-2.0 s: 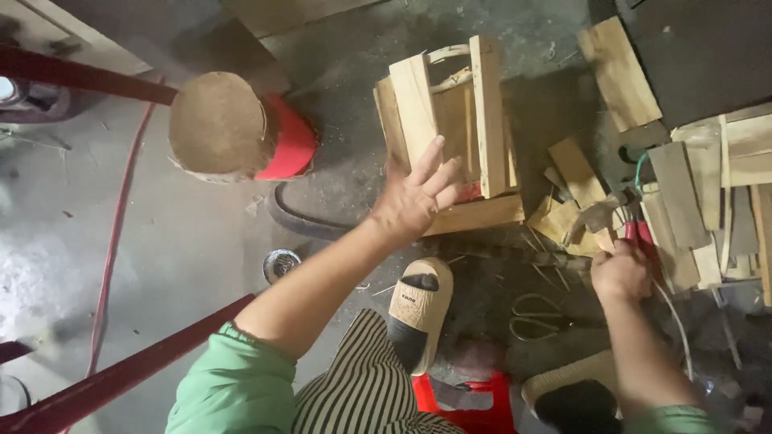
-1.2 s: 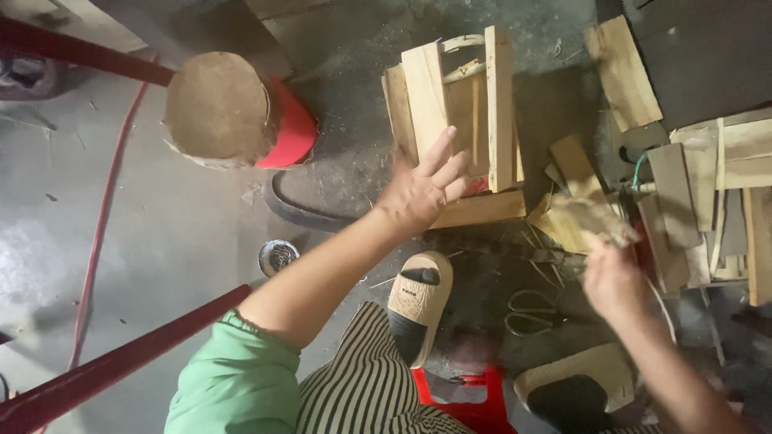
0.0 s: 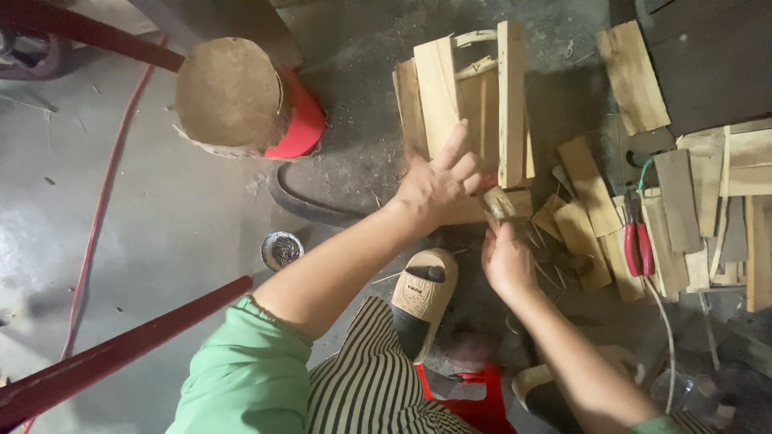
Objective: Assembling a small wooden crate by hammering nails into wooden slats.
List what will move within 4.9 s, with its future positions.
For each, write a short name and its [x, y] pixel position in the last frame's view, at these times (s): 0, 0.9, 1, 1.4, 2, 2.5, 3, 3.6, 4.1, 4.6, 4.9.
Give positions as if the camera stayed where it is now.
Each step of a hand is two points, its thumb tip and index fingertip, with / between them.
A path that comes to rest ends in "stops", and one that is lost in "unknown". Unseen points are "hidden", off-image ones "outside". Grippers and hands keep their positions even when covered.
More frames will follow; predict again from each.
claw hammer with wooden handle: [498, 222] [606, 219] stops
right hand: [491, 234]/[498, 242] [601, 236]/[610, 236] [602, 233]/[611, 230] [595, 234]/[605, 228] [476, 189]/[481, 200] [471, 191]/[474, 201] [470, 194]/[470, 201] [468, 201]/[470, 201] [464, 202]/[469, 205] [519, 224]/[525, 204] [615, 240]/[616, 230]

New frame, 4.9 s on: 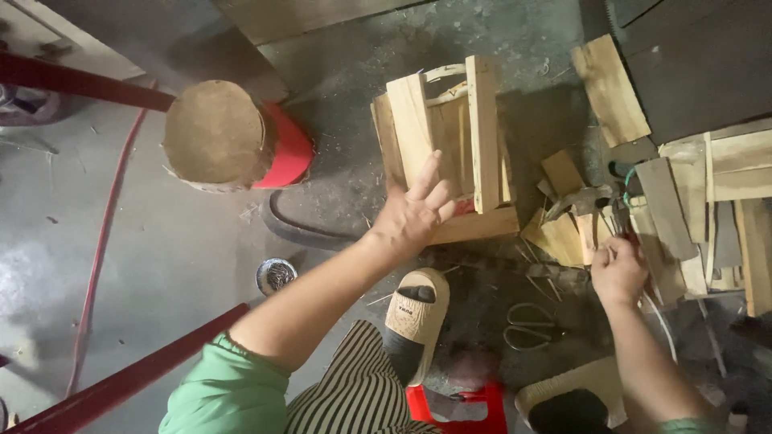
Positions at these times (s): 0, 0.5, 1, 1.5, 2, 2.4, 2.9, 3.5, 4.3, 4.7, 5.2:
claw hammer with wooden handle: [587, 236] [588, 231] [600, 225] [521, 268] [481, 254] [513, 265] [576, 251] [583, 237] stops
right hand: [605, 250]/[606, 239] [585, 247]/[592, 250] [603, 240]/[612, 236] [526, 284]/[524, 276] [484, 266]/[491, 258] [512, 280]/[523, 268] [570, 261]/[584, 257] [571, 251]/[585, 246] [457, 219]/[465, 228] [455, 207]/[463, 220] [455, 202]/[465, 209]

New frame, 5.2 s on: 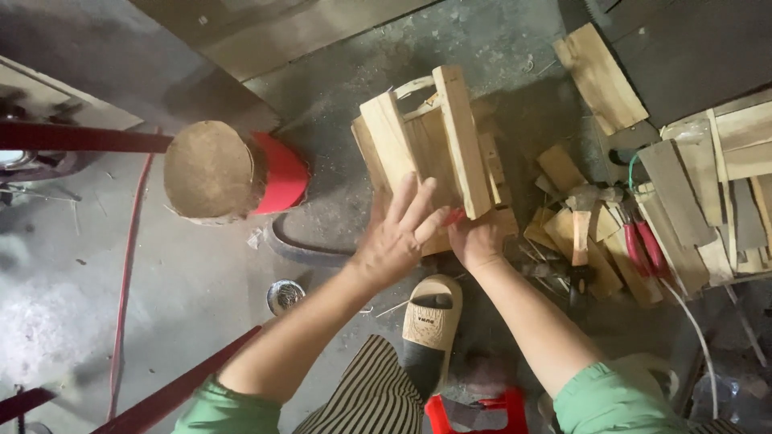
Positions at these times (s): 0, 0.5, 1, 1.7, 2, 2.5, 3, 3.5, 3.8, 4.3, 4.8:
wooden slatted crate frame: [426, 149] [426, 150] [421, 157] [422, 159] [420, 159] [420, 156] [420, 163] [421, 167] [420, 160] stops
claw hammer with wooden handle: [580, 236] [580, 236] [580, 236] [580, 236] [580, 236] [580, 236] [586, 239] [585, 238] [584, 236] [594, 244] [502, 263]
left hand: [416, 240]/[441, 213] [444, 273]/[445, 252] [448, 254]/[450, 252] [445, 253]/[448, 254] [443, 252]/[449, 252] [449, 248]/[450, 247] [448, 262]/[449, 269] [453, 264]/[448, 266] [447, 259]/[448, 265] [445, 260]/[447, 260] [445, 253]/[447, 261]
right hand: [450, 211]/[462, 216] [457, 211]/[461, 221] [462, 233]/[466, 232] [455, 237]/[461, 229] [458, 237]/[465, 229] [458, 239]/[470, 239] [578, 258]/[579, 244] [573, 259]/[589, 243] [569, 254]/[590, 236] [585, 266]/[586, 251] [496, 281]/[504, 269]

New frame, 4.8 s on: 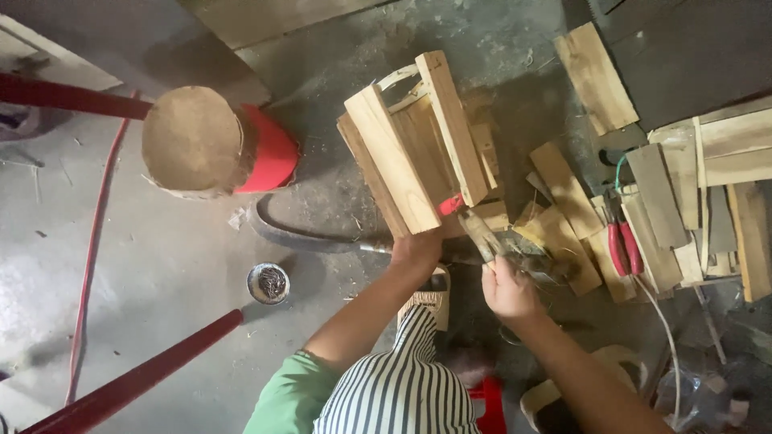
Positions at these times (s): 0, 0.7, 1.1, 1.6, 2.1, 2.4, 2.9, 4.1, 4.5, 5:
claw hammer with wooden handle: [490, 251] [482, 243] [482, 241] [477, 238] [489, 245] [548, 232] [579, 202] [579, 212] stops
left hand: [434, 239]/[435, 247] [440, 230]/[438, 235] [441, 229]/[439, 237] [432, 239]/[437, 241] [438, 226]/[441, 233] [434, 242]/[434, 247] [437, 247]/[432, 240] [426, 221]/[401, 177] [422, 229]/[437, 181] [426, 201]/[432, 188]
right hand: [482, 270]/[491, 259] [478, 259]/[487, 253] [478, 255]/[487, 246] [478, 256]/[486, 246] [487, 262]/[495, 259] [548, 255]/[556, 246] [557, 218]/[568, 204] [454, 200]/[450, 176] [445, 197]/[446, 188] [443, 196]/[464, 176]

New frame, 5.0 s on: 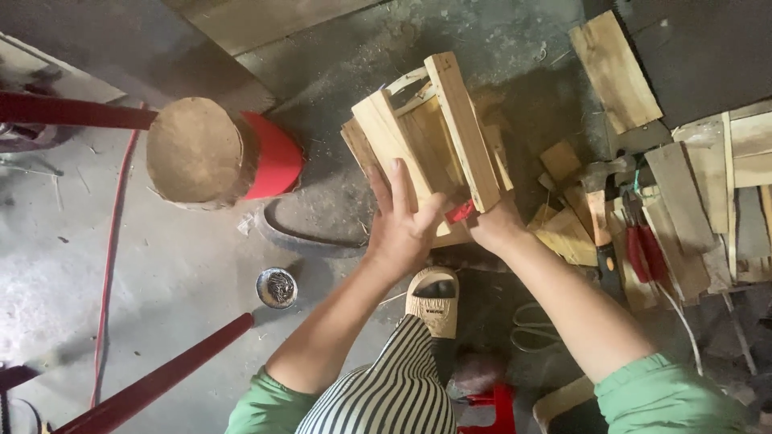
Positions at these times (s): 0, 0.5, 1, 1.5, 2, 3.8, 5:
wooden slatted crate frame: [426, 148] [424, 147] [429, 147] [426, 146] [435, 140] stops
claw hammer with wooden handle: [598, 218] [598, 218] [598, 218] [598, 218] [598, 218] [603, 220] [610, 240]
left hand: [434, 211]/[440, 200] [432, 209]/[437, 197] [433, 211]/[439, 202] [446, 249]/[403, 200] [406, 222]/[385, 195] [451, 231]/[437, 231] [435, 221]/[436, 216]
right hand: [453, 205]/[475, 184] [456, 206]/[462, 209] [456, 200]/[480, 188] [467, 207]/[481, 181] [477, 194]/[471, 200] [588, 245]/[586, 236] [606, 253]/[602, 264]

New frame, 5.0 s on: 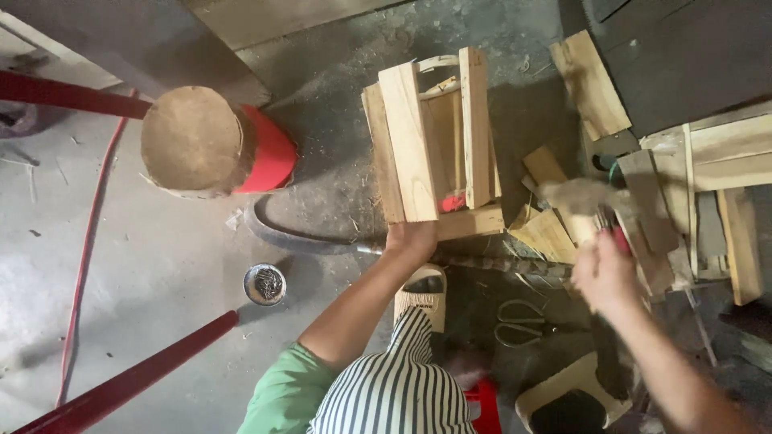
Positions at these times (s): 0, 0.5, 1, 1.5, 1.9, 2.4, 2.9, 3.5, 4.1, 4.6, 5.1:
wooden slatted crate frame: [432, 136] [432, 135] [435, 134] [441, 132] [444, 132] [437, 130] [428, 127] [433, 110] [433, 110] [433, 107] [446, 104]
claw hammer with wooden handle: [587, 230] [485, 239] [502, 250] [483, 236] [502, 244] [571, 224] [558, 228] stops
left hand: [428, 213]/[428, 209] [428, 231]/[428, 236] [427, 228]/[427, 233] [436, 232]/[434, 239] [431, 237]/[429, 241] [426, 238]/[427, 245] [435, 228]/[434, 235] [427, 192]/[422, 191] [421, 185]/[422, 181] [423, 176]/[419, 187] [431, 185]/[431, 195]
right hand: [583, 245]/[580, 256] [483, 257]/[492, 259] [500, 269]/[512, 272] [480, 248]/[488, 247] [496, 261]/[507, 257] [567, 241]/[579, 238] [455, 202]/[472, 191] [460, 177]/[467, 175] [463, 175]/[469, 180] [455, 198]/[477, 206] [444, 191]/[444, 186]

